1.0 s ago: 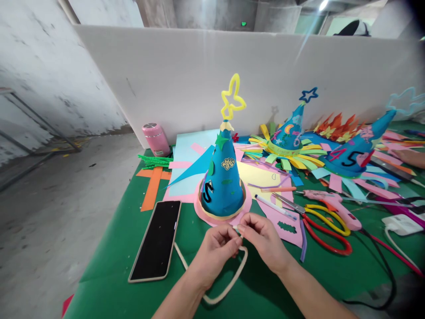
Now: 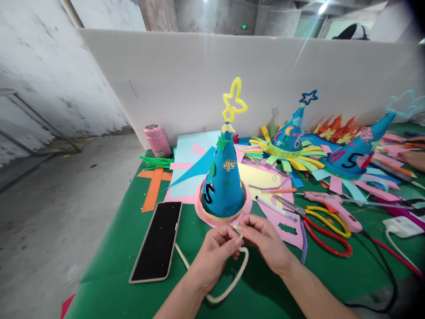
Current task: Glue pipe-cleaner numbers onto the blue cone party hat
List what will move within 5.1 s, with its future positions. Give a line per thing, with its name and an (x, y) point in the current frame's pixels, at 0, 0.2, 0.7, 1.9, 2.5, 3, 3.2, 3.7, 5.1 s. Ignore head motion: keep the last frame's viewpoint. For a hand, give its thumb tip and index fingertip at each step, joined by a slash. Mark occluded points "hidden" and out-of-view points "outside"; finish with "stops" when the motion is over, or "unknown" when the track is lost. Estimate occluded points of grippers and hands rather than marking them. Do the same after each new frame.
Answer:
long cream pipe cleaner: (220, 299) (220, 296) (218, 298) (237, 315) (238, 318) (233, 318) (227, 316) (217, 286) (228, 291)
left hand: (243, 238)/(239, 247) (243, 237)/(239, 246) (239, 234)/(237, 240) (242, 241)/(240, 250) (236, 229)/(240, 243) (238, 232)/(237, 244) (237, 229)/(236, 241) (245, 239)/(242, 254) unknown
right hand: (238, 226)/(245, 237) (239, 226)/(244, 236) (242, 220)/(242, 233) (246, 244)/(253, 255) (245, 238)/(251, 252) (241, 246)/(242, 259) (238, 242)/(237, 254) (244, 238)/(244, 251) (237, 277)/(248, 288)

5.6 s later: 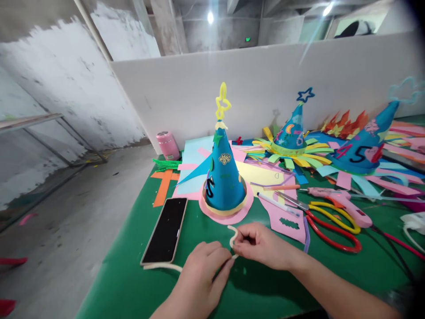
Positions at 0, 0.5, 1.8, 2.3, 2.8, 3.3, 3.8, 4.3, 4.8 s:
long cream pipe cleaner: (174, 268) (202, 230) (200, 228) (200, 227) (200, 226) (200, 224) (203, 229) (200, 225) (228, 241)
left hand: (232, 262)/(234, 271) (238, 233)/(243, 237) (240, 230)/(243, 233) (239, 229)/(242, 239) (239, 226)/(242, 238) (239, 224)/(239, 237) (242, 230)/(246, 242) (239, 224)/(240, 235) (238, 221)/(239, 231)
right hand: (233, 246)/(244, 253) (236, 219)/(241, 225) (236, 215)/(241, 225) (235, 215)/(242, 223) (234, 214)/(241, 224) (237, 208)/(236, 215) (237, 214)/(245, 221) (238, 206)/(237, 217) (236, 215)/(239, 223)

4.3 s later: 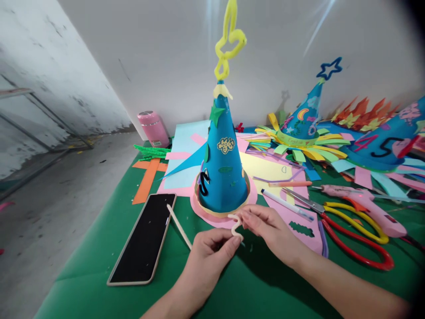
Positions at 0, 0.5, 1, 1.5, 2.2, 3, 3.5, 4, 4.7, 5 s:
long cream pipe cleaner: (187, 240) (227, 263) (230, 265) (225, 256) (182, 237) (187, 250) (196, 253) (189, 254) (193, 254) (194, 252)
red and yellow scissors: (332, 218) (332, 218) (332, 218) (332, 218) (332, 218) (329, 217) (352, 225) (320, 264) (305, 265) (308, 267)
left hand: (242, 237)/(243, 252) (241, 234)/(242, 247) (240, 237)/(238, 252) (236, 230)/(237, 240) (232, 237)/(238, 241) (251, 235)/(250, 242) (258, 224)/(258, 232) (248, 226)/(251, 234) (256, 234)/(257, 248) (256, 234)/(258, 243)
right hand: (242, 213)/(240, 227) (238, 225)/(242, 235) (240, 230)/(247, 239) (238, 229)/(247, 239) (261, 205)/(256, 212) (354, 223)/(342, 213) (375, 238)/(358, 222) (339, 303)/(311, 246) (321, 304)/(297, 246) (323, 308)/(301, 259)

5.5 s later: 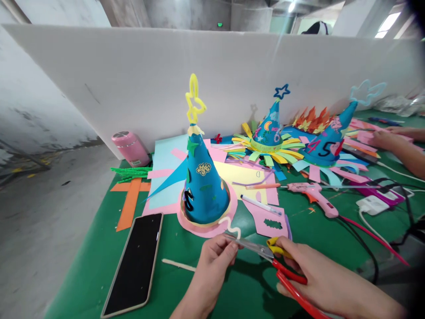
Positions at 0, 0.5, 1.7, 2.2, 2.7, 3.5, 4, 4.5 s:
long cream pipe cleaner: (189, 268) (193, 275) (219, 259) (207, 250) (196, 262) (185, 278) stops
small cream pipe-cleaner number: hidden hidden (231, 235) (231, 235) (252, 230) (225, 258) (225, 259) (236, 252)
red and yellow scissors: (274, 258) (280, 261) (290, 200) stops
left hand: (239, 241)/(239, 251) (244, 244)/(247, 251) (262, 259)/(265, 267) (245, 283)/(245, 270) (230, 274)/(233, 278) (231, 258)/(233, 264) (226, 253)/(228, 259) (232, 243)/(234, 257)
right hand: (280, 280)/(279, 266) (284, 274)/(283, 271) (292, 209)/(293, 195) (241, 224)/(241, 223) (253, 214)/(255, 221) (228, 249)/(224, 246) outside (317, 286)/(305, 266)

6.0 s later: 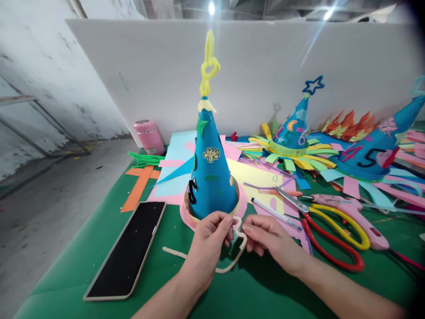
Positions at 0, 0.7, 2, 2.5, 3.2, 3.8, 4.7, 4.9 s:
left hand: (235, 217)/(237, 227) (243, 229)/(241, 242) (238, 226)/(236, 237) (242, 229)/(238, 242) (244, 231)/(241, 243) (240, 231)/(236, 242) (241, 231)/(239, 244) (242, 232)/(240, 246)
right hand: (242, 225)/(244, 241) (245, 224)/(246, 231) (240, 237)/(246, 248) (244, 243)/(253, 252) (247, 244)/(254, 252) (244, 232)/(251, 247) (242, 236)/(249, 249) (240, 242)/(245, 249)

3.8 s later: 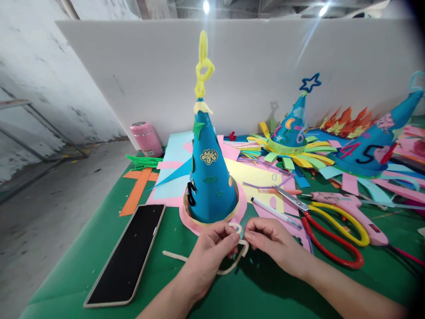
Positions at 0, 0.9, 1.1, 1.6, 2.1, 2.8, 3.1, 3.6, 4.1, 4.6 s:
small cream pipe-cleaner number: (240, 238) (240, 233) (240, 232) (248, 227) (247, 236) (239, 229) (240, 234) (242, 229) (232, 226) (229, 234)
left hand: (240, 233)/(237, 244) (241, 233)/(239, 246) (242, 234)/(240, 248) (249, 244)/(242, 256) (245, 258)/(239, 266) (246, 242)/(238, 256) (244, 250)/(237, 261) (240, 238)/(242, 247) (232, 231)/(232, 241) (231, 229)/(230, 238)
right hand: (245, 234)/(252, 249) (242, 238)/(250, 250) (241, 244)/(246, 251) (244, 233)/(251, 240) (244, 245)/(255, 252) (242, 235)/(249, 245) (243, 242)/(252, 252) (245, 235)/(254, 246) (235, 232)/(241, 245) (228, 220)/(232, 229)

